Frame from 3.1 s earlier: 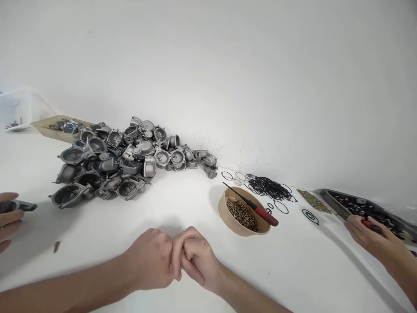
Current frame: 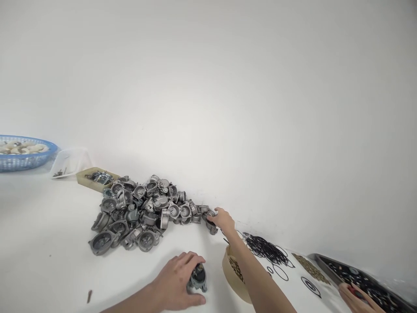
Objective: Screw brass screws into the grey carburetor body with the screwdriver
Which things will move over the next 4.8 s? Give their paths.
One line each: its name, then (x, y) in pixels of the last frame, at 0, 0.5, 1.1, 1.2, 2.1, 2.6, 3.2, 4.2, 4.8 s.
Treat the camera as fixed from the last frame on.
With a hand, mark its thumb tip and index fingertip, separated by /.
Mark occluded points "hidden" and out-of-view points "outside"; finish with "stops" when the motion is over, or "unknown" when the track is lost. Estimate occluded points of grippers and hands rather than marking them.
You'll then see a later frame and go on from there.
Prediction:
grey carburetor body: (197, 277) (198, 277) (195, 272) (194, 272) (190, 279) (190, 284) stops
grey carburetor bowl cover: hidden (213, 213) (216, 224) (210, 235) (193, 269) (186, 277) (183, 285) stops
red-handled screwdriver: (253, 270) (253, 270) (253, 270) (253, 270) (253, 270) (250, 269) (264, 257) stops
left hand: (202, 308)/(205, 264) (198, 297)/(205, 264) (203, 293)/(198, 259) (202, 290)/(197, 262) (200, 290)/(192, 268) (196, 302)/(193, 271) (196, 307)/(191, 269) (194, 305)/(191, 267) (194, 302)/(190, 266)

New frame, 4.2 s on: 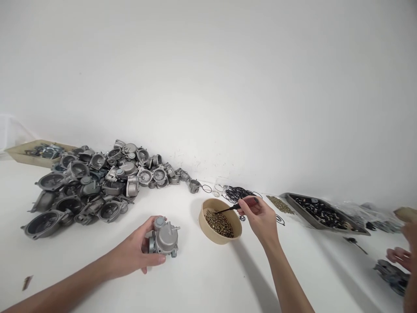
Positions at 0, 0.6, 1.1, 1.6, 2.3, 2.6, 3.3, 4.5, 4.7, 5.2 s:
red-handled screwdriver: (242, 205) (244, 204) (247, 205) (246, 212) (228, 221) (229, 222) (223, 223) (222, 223) stops
small brass screw: hidden hidden hidden (205, 215) (181, 234) (180, 236) (177, 237) (175, 236) (175, 236) (174, 239)
left hand: (165, 257)/(166, 223) (165, 255)/(165, 223) (154, 248)/(167, 217) (160, 248)/(163, 214) (156, 250)/(170, 230) (159, 251)/(169, 228) (158, 251)/(169, 228) (156, 249)/(168, 228) stops
right hand: (238, 198)/(243, 202) (242, 197)/(246, 201) (247, 197)/(250, 200) (249, 204)/(249, 206) (234, 213)/(232, 213) (235, 215)/(233, 215) (228, 214)/(226, 215) (228, 215)/(226, 216) (228, 215)/(226, 216) (224, 218)/(223, 218)

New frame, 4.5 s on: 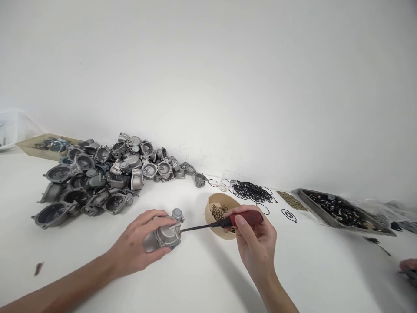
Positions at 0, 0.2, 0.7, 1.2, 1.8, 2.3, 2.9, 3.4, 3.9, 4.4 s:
red-handled screwdriver: (232, 221) (231, 220) (228, 223) (251, 203) (244, 203) (251, 202) (252, 201) (250, 201) (244, 202) (248, 201)
left hand: (161, 243)/(174, 223) (161, 243)/(174, 223) (162, 242)/(174, 222) (162, 245)/(173, 222) (163, 243)/(169, 215) (163, 244)/(170, 219) stops
right hand: (238, 212)/(236, 212) (238, 212)/(236, 212) (233, 214)/(232, 215) (252, 197)/(255, 198) (242, 197)/(246, 198) (250, 196)/(254, 195) (251, 194)/(255, 196) (249, 195)/(253, 196) (242, 195)/(246, 198) (246, 195)/(250, 196)

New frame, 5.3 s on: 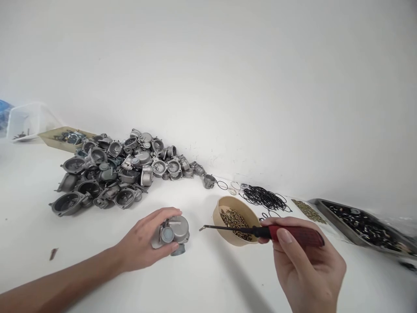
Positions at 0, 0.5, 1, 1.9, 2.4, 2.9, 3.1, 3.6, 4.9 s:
red-handled screwdriver: (270, 232) (256, 234) (249, 234) (247, 235) (245, 232) (242, 230) (241, 229) (238, 204) (209, 210)
small brass screw: (201, 229) (193, 235) (191, 234) (189, 237) (190, 235) (189, 234) (190, 232) (189, 236) (184, 240)
left hand: (172, 241)/(180, 216) (177, 242)/(181, 223) (177, 242)/(180, 223) (177, 243)/(180, 222) (176, 243)/(180, 223) (178, 243)/(181, 223) (177, 243)/(181, 223) (177, 259)/(181, 223) (171, 263)/(179, 225)
right hand: (278, 225)/(277, 221) (264, 225)/(261, 225) (255, 226)/(254, 224) (254, 228)/(252, 226) (253, 225)/(251, 223) (247, 224)/(247, 222) (246, 221)/(247, 221) (237, 198)/(239, 177) (208, 206)/(205, 187)

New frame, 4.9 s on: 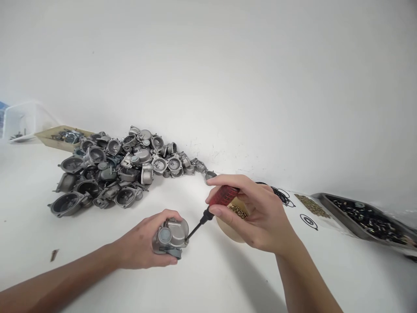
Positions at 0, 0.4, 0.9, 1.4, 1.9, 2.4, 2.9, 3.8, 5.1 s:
red-handled screwdriver: (211, 210) (210, 211) (209, 213) (202, 215) (202, 213) (203, 216) (202, 215) (205, 219) (206, 220)
left hand: (174, 263)/(181, 224) (173, 261)/(181, 223) (173, 262)/(180, 223) (174, 248)/(180, 224) stops
right hand: (211, 205)/(207, 185) (208, 205)/(204, 187) (215, 210)/(201, 185) (206, 214)/(199, 184) (208, 212)/(196, 183) (202, 219)/(198, 189) (204, 216)/(193, 188) (211, 217)/(198, 192) (216, 217)/(200, 189)

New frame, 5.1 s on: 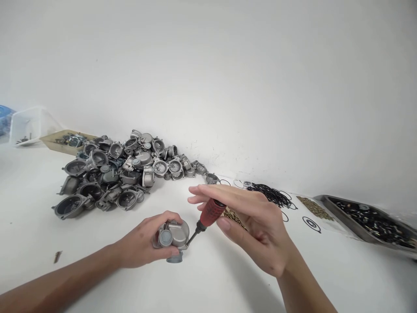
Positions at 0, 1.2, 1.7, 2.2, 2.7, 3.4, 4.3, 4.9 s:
red-handled screwdriver: (204, 221) (202, 218) (202, 218) (203, 215) (204, 217) (202, 205) (206, 197) (224, 192)
small brass screw: (186, 244) (186, 244) (187, 244) (186, 245) (187, 244) (185, 237) (184, 233) hidden
left hand: (176, 250)/(180, 227) (176, 250)/(181, 228) (176, 250)/(180, 227) (176, 250)/(181, 227) (176, 251)/(181, 227) (175, 242)/(177, 222) (172, 243)/(176, 217) (169, 225)/(177, 225)
right hand: (214, 218)/(198, 190) (203, 217)/(198, 190) (208, 217)/(198, 192) (204, 217)/(200, 188) (208, 215)/(199, 196) (201, 201)/(200, 181) (214, 196)/(210, 171) (230, 189)/(234, 163)

